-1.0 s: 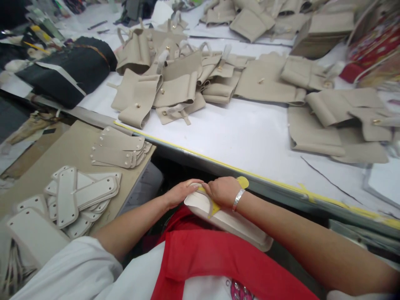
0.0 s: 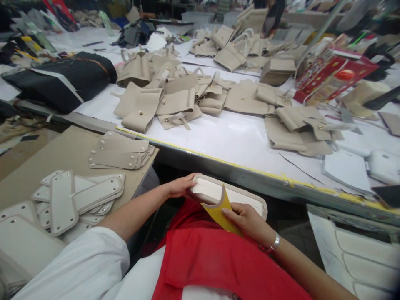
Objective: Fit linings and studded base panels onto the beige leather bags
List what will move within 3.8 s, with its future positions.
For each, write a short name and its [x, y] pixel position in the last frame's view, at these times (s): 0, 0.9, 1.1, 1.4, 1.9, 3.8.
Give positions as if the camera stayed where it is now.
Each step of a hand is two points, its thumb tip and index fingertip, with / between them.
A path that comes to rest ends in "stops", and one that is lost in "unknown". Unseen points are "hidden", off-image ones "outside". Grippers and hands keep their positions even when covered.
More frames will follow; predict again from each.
yellow forked scraper tool: [222, 213] [195, 207] [195, 205] [194, 204] [195, 203] [247, 162]
left hand: [198, 183]/[203, 175] [186, 170]/[204, 173] [185, 171]/[204, 173] [190, 170]/[205, 172] [195, 169]/[206, 173] [199, 178]/[202, 175]
right hand: [222, 211]/[221, 219] [197, 199]/[198, 210] [196, 197]/[196, 208] [196, 195]/[192, 203] [199, 194]/[193, 200] [262, 162]/[261, 173]

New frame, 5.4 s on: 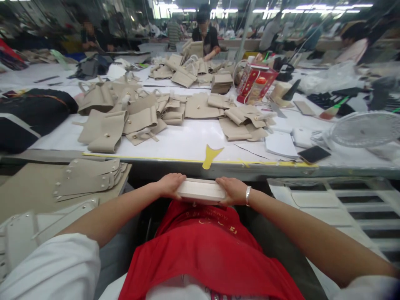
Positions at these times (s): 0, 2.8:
beige leather bag: [201, 191] [190, 189]
studded beige base panel: [20, 239] [103, 175]
left hand: [181, 200]/[187, 181] [57, 199]/[64, 186]
right hand: [219, 203]/[215, 184] [187, 188]/[182, 171]

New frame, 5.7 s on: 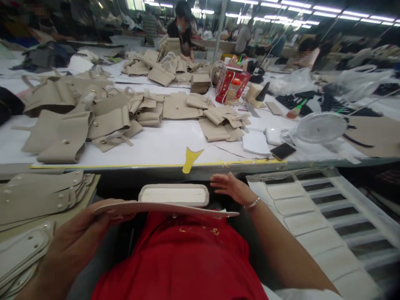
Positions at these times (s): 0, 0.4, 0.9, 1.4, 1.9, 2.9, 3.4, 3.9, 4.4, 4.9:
beige leather bag: [174, 196] [174, 196] [174, 196] [174, 196] [174, 196] [175, 207] [173, 207] [173, 204] [173, 205] [178, 208]
studded beige base panel: [166, 209] [173, 198] [175, 193] stops
left hand: [115, 211]/[122, 199] [144, 197]/[146, 192] [147, 191]/[144, 196] [143, 187]/[140, 194] [144, 187]/[140, 195] [204, 204]/[204, 187] [204, 204]/[204, 187] [203, 205]/[204, 186] [203, 204]/[203, 185] [177, 188]/[172, 174]
right hand: [227, 174]/[214, 179] [212, 196]/[209, 201] [207, 192]/[211, 200] [204, 191]/[207, 199] [202, 190]/[207, 199] [207, 193]/[211, 200] [206, 193]/[210, 200] [205, 193]/[210, 200] [206, 193]/[212, 199] [204, 194]/[212, 194]

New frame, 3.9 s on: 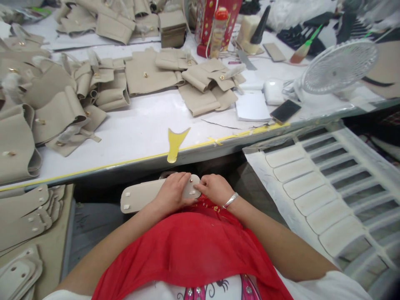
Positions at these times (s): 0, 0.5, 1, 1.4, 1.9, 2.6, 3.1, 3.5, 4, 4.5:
beige leather bag: [164, 199] [163, 201] [168, 205] [164, 207] [164, 207] [164, 207] [164, 207] [163, 191] [163, 191] [158, 196]
studded beige base panel: [159, 193] [159, 192] [160, 192] [157, 192] [154, 192] [156, 192] [155, 193] [153, 190] [150, 190] [148, 191]
left hand: [194, 198]/[193, 177] [194, 198]/[192, 175] [158, 189]/[149, 172] [114, 199]/[115, 205] [110, 194]/[111, 203] [116, 195]/[116, 203] [116, 196]/[116, 204] [115, 196]/[116, 204] [113, 195]/[114, 204] [112, 197]/[112, 204]
right hand: [195, 185]/[202, 190] [196, 184]/[204, 189] [194, 185]/[203, 184] [186, 184]/[198, 183] [184, 183]/[196, 183] [183, 182]/[196, 183] [179, 181]/[189, 175] [121, 211]/[121, 187] [125, 209]/[125, 188] [138, 212]/[133, 183]

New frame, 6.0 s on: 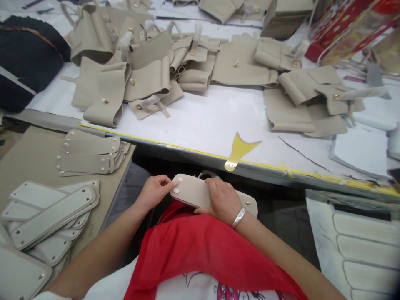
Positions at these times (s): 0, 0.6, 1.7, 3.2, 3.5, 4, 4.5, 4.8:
beige leather bag: [209, 203] [211, 205] [215, 203] [204, 201] [207, 203] [206, 205] [212, 210] [213, 210]
studded beige base panel: [211, 195] [211, 197] [209, 198] [204, 193] [208, 196] [207, 199] [215, 202] [216, 203]
left hand: [178, 183]/[172, 189] [177, 184]/[171, 189] [173, 183]/[168, 188] [175, 183]/[180, 174] [177, 184]/[180, 176] [195, 196]/[203, 184] [202, 198]/[207, 184] [204, 198]/[213, 185]
right hand: [196, 207]/[205, 184] [190, 204]/[195, 178] [175, 196]/[181, 176] [194, 205]/[197, 179] [200, 211]/[204, 184] [201, 212]/[204, 185] [234, 200]/[231, 192] [227, 200]/[225, 190]

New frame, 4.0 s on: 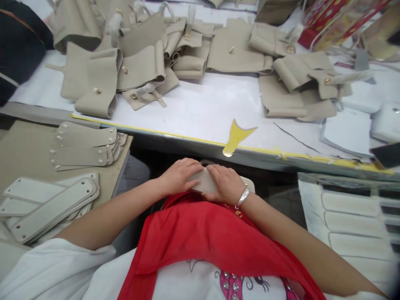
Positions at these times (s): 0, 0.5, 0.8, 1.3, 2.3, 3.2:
beige leather bag: [208, 188] [215, 192] [216, 192] [211, 188] [210, 193] [208, 191]
studded beige base panel: [209, 182] [216, 184] [217, 184] [212, 182] stops
left hand: [198, 179]/[204, 168] [203, 180]/[207, 168] [206, 181]/[213, 169] [199, 193]/[210, 167] [196, 174]/[201, 167] [181, 176]/[185, 165]
right hand: [203, 194]/[205, 169] [234, 181]/[230, 174] [228, 181]/[225, 173] [221, 200]/[220, 170] [228, 181]/[227, 176] [247, 194]/[242, 183]

